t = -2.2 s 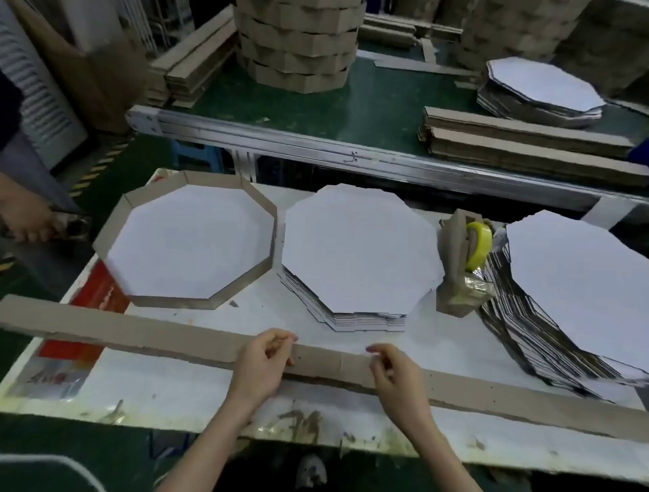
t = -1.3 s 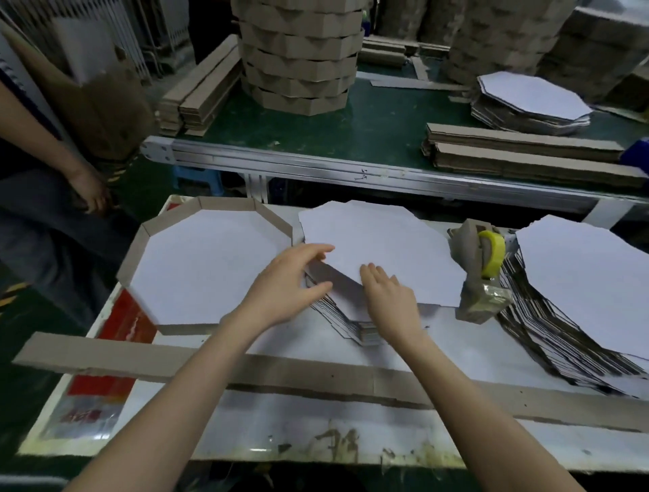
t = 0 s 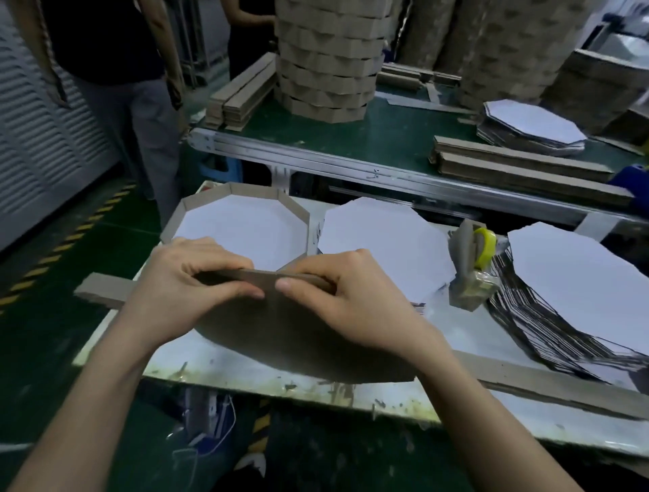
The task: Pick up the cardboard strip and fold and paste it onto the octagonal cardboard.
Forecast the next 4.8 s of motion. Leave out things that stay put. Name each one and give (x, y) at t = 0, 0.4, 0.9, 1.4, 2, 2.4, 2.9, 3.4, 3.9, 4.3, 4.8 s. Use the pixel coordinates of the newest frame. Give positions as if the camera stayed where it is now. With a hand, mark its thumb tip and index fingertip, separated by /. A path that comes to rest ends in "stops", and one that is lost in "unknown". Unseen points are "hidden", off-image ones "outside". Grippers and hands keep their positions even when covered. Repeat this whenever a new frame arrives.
octagonal cardboard panel: (304, 330) (301, 343) (292, 339) (315, 325) (345, 319) (341, 317) (341, 318) (339, 314) (344, 315) (337, 315) (338, 317)
long creased cardboard strip: (467, 367) (467, 367) (387, 338) (334, 258) (540, 189) (483, 252) (518, 214) (491, 235) (467, 239) (446, 239) (450, 248)
left hand: (272, 301)/(261, 280) (239, 314)/(238, 302) (213, 312)/(221, 295) (270, 287)/(266, 267) (352, 260)/(316, 149) (356, 256)/(347, 169) (366, 262)/(368, 211) (315, 255)/(316, 232) (320, 262)/(317, 255) (315, 263)/(311, 256) (322, 267)/(316, 237)
right hand: (279, 281)/(277, 290) (322, 286)/(322, 294) (312, 335)/(318, 325) (307, 279)/(325, 272) (546, 192)/(554, 201) (518, 280)/(503, 279) (331, 185)/(329, 194) (397, 203)/(390, 206) (374, 224)/(368, 230) (363, 227)/(357, 231) (360, 231)/(354, 234)

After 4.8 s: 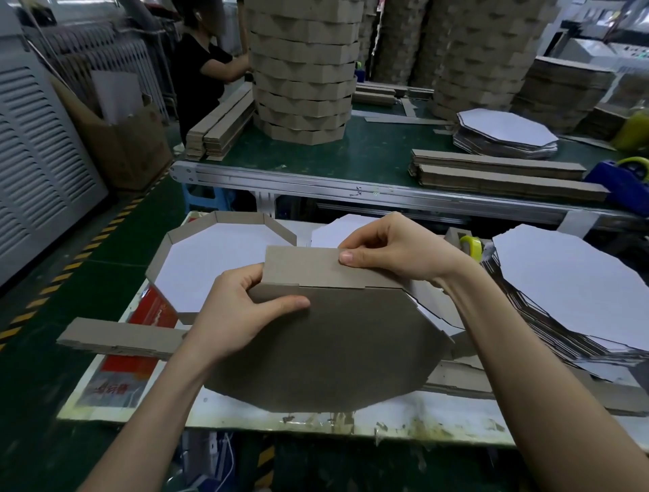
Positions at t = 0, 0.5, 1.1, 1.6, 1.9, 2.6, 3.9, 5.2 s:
octagonal cardboard panel: (324, 348) (329, 351) (330, 354) (330, 349) (330, 348) (332, 349) (333, 351) (341, 362)
long creased cardboard strip: (411, 286) (417, 292) (417, 294) (415, 291) (417, 291) (413, 293) (369, 274) (358, 281)
left hand: (303, 299)/(298, 267) (305, 301)/(300, 273) (307, 303)/(304, 272) (310, 299)/(305, 270) (311, 298)/(282, 273) (333, 294)/(331, 256) (332, 294)/(335, 264) (338, 303)/(323, 242)
right hand: (341, 256)/(337, 260) (347, 259)/(340, 265) (347, 263)/(341, 266) (350, 261)/(344, 266) (349, 259)/(344, 265) (352, 258)/(343, 262) (354, 304)/(352, 246) (371, 270)/(360, 255)

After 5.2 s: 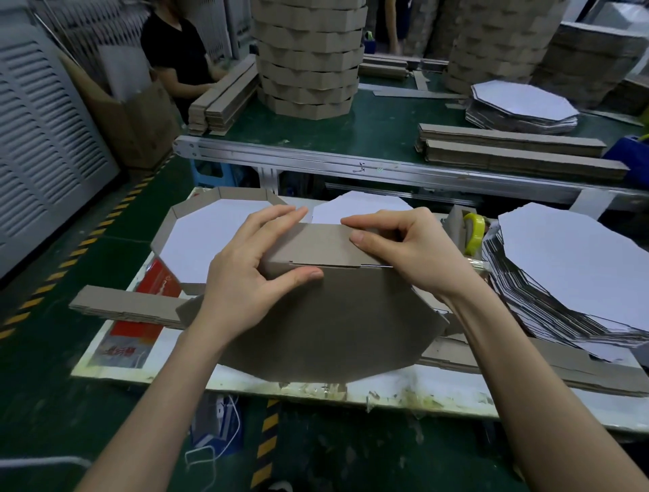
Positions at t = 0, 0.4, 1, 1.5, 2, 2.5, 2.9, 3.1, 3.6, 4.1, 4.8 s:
octagonal cardboard panel: (319, 323) (315, 321) (315, 321) (312, 320) (311, 320) (316, 316) (359, 312) (384, 310) (395, 305) (395, 300) (389, 300)
long creased cardboard strip: (340, 246) (336, 246) (333, 245) (330, 247) (344, 247) (395, 249) (461, 264) (479, 257) (477, 254) (489, 258) (488, 256)
left hand: (318, 267)/(304, 206) (313, 266)/(303, 212) (312, 263)/(305, 220) (305, 262)/(311, 236) (309, 257)/(319, 235) (331, 253)/(333, 222) (387, 250)/(381, 222) (412, 246)/(401, 220) (411, 242)/(403, 219) (425, 244)/(420, 222) (421, 245)/(418, 223)
right hand: (354, 236)/(345, 222) (347, 234)/(338, 220) (347, 234)/(340, 219) (337, 235)/(329, 221) (334, 273)/(334, 221) (380, 206)/(368, 195) (476, 259)/(476, 261) (468, 268)/(475, 269) (486, 252)/(482, 255) (479, 267)/(480, 271) (469, 259)/(469, 268)

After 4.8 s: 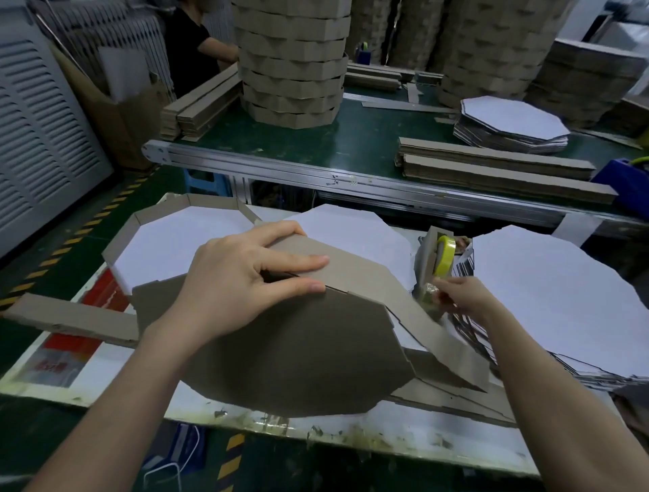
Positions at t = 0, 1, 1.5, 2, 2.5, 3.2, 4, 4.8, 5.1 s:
octagonal cardboard panel: (279, 345) (271, 340) (275, 338) (278, 333) (273, 333) (250, 332) (245, 332) (230, 347) (223, 346)
long creased cardboard strip: (401, 299) (388, 295) (395, 293) (395, 289) (394, 288) (371, 284) (372, 286) (357, 308) (351, 311)
piece of clear tape: hidden hidden hidden hidden (429, 241) (405, 213) (433, 282) (370, 443) (365, 450)
left hand: (321, 282)/(330, 253) (314, 279)/(322, 251) (320, 279)/(328, 252) (323, 271)/(329, 242) (321, 269)/(330, 241) (294, 268)/(306, 239) (297, 258)/(302, 229) (275, 270)/(283, 236) (273, 271)/(278, 234)
right hand: (433, 285)/(433, 294) (433, 309)/(436, 311) (433, 305)/(446, 314) (445, 301)/(442, 308) (434, 235)/(426, 248) (411, 215)/(410, 214) (427, 298)/(445, 297) (384, 431)/(377, 438) (374, 431)/(365, 435)

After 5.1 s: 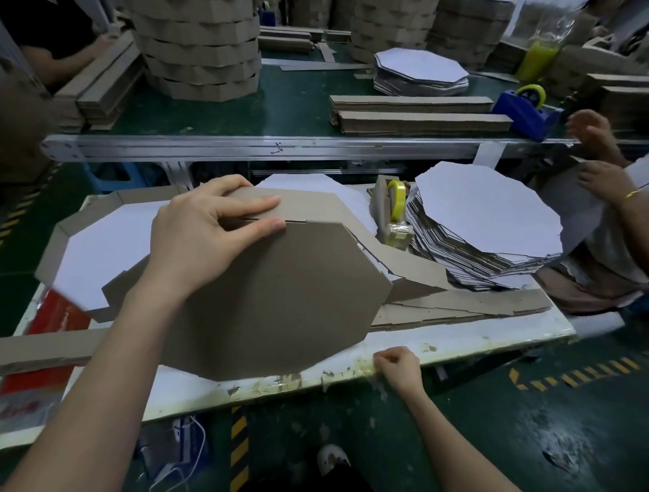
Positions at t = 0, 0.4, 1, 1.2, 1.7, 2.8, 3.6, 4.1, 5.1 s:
octagonal cardboard panel: (256, 298) (258, 290) (284, 282) (297, 276) (309, 268) (300, 264) (252, 293) (213, 327) (216, 311)
long creased cardboard strip: (363, 235) (363, 225) (380, 201) (389, 193) (405, 184) (387, 180) (330, 205) (238, 224) (255, 209)
piece of clear tape: hidden hidden hidden hidden hidden hidden (307, 146) (241, 232) (255, 309)
left hand: (286, 217)/(278, 185) (288, 211)/(282, 183) (300, 205)/(294, 182) (308, 206)/(300, 184) (324, 200)/(318, 179) (314, 198)/(315, 182) (253, 220)/(262, 189) (223, 255)/(202, 203) (253, 238)/(257, 221)
right hand: (377, 357)/(372, 362) (424, 327)/(413, 336) (405, 221)/(404, 224) (395, 232)/(399, 236) (406, 212)/(404, 213) (405, 250)/(412, 252) (312, 152)/(323, 133) (250, 237)/(278, 234) (256, 311)/(276, 302)

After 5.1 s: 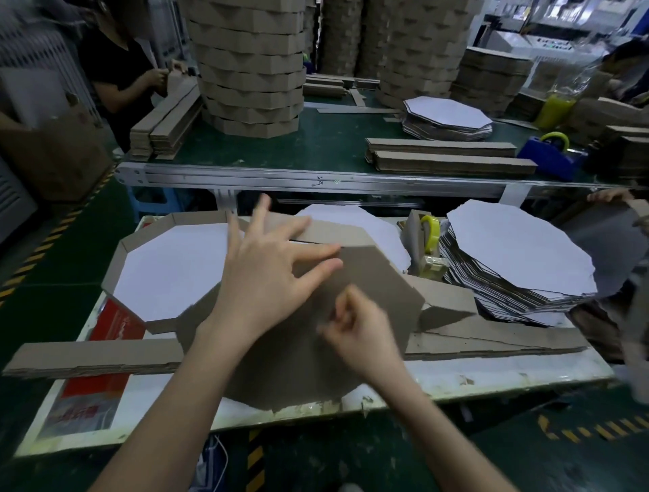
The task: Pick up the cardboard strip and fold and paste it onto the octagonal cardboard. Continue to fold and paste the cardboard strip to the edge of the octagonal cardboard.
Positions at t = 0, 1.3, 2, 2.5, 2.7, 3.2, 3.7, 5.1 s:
octagonal cardboard panel: (302, 325) (310, 326) (353, 338) (373, 327) (372, 327) (359, 322) (324, 314) (316, 330)
long creased cardboard strip: (355, 237) (437, 291) (437, 291) (341, 293) (338, 292) (437, 218) (438, 187) (382, 253)
piece of clear tape: (324, 327) (409, 187) hidden hidden hidden hidden hidden hidden
left hand: (340, 262)/(338, 247) (315, 283)/(328, 257) (331, 310)/(338, 293) (330, 303)/(333, 288) (326, 301)/(329, 287) (323, 286)/(329, 272) (311, 262)/(282, 228) (303, 286)/(262, 206)
right hand: (322, 329)/(345, 321) (423, 211)/(418, 197) (319, 284)/(316, 279) (314, 325)/(299, 304) (308, 324)/(301, 310) (308, 272)/(293, 259) (354, 191)/(344, 189) (347, 250)/(335, 241)

